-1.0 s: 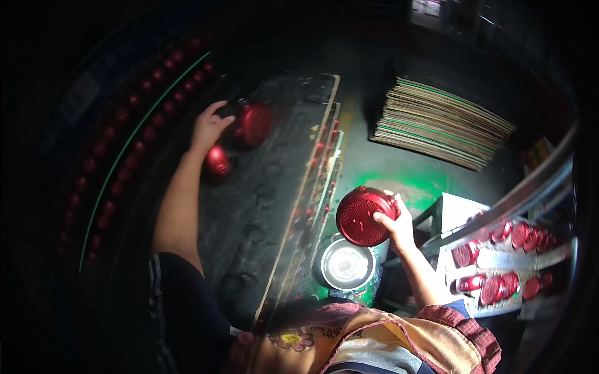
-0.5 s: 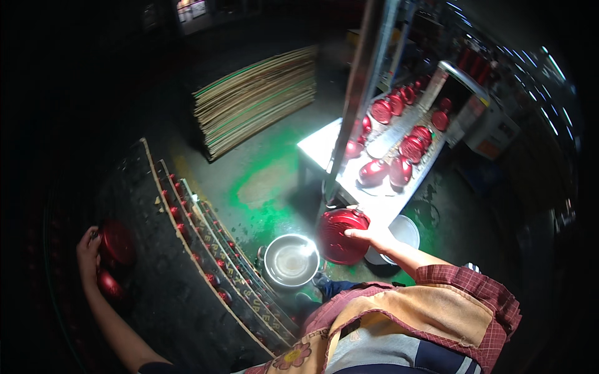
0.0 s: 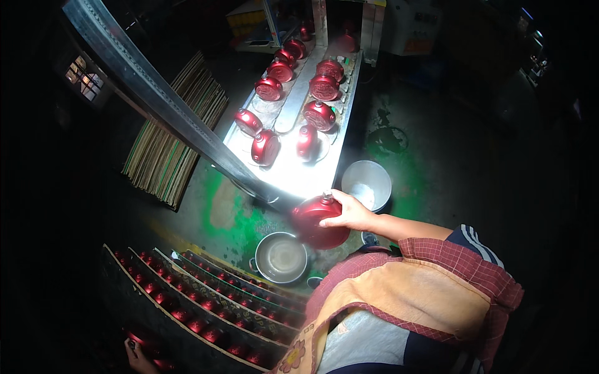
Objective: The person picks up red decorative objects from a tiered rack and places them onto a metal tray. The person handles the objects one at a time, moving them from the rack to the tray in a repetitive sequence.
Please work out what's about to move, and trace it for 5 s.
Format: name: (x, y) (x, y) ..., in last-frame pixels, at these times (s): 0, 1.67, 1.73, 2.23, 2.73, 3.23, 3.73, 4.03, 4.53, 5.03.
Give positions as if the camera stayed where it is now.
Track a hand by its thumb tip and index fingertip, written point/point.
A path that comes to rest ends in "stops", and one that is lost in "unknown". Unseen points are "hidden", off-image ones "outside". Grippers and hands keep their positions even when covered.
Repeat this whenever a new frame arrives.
round red bottle: (320, 222) (476, 127) (473, 125) (459, 91) (413, 43) (367, 23) (353, 13) (353, 8) (329, 4) (305, 29)
round red bottle: (140, 338) (404, 118) (404, 118) (373, 45) (283, 51) (280, 63) (281, 48) stops
round red bottle: (163, 364) (375, 182) (375, 183) (332, 109) (285, 112) (298, 129) (302, 157) (349, 139) stops
left hand: (135, 341)/(130, 338) (396, 120)/(388, 114) (396, 120)/(388, 113) (359, 41)/(351, 39) (279, 51)/(274, 51) (275, 65)/(268, 66) (294, 31)/(285, 30) (330, 47)/(327, 46) (345, 56)/(343, 54) (340, 51)/(339, 51)
right hand: (323, 225)/(319, 197) (474, 132)/(477, 123) (473, 131)/(475, 122) (461, 98)/(460, 90) (420, 47)/(422, 40) (378, 26)/(374, 17) (362, 16)/(354, 12) (361, 11)/(354, 6) (335, 10)/(332, 2) (305, 35)/(307, 29)

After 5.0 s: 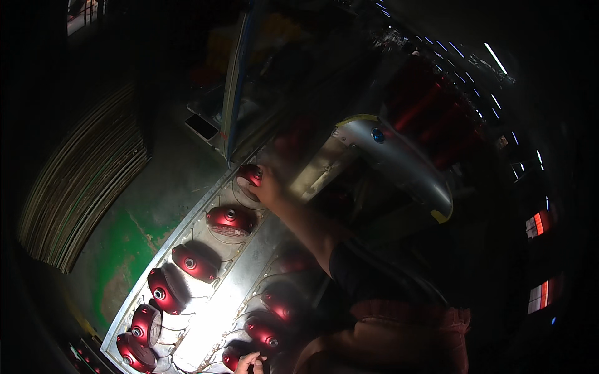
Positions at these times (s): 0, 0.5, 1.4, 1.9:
round red bottle: (249, 178) (259, 240) hidden hidden
left hand: (260, 356)/(260, 352) outside outside unknown
right hand: (245, 185)/(259, 164) (319, 270)/(310, 251) outside unknown

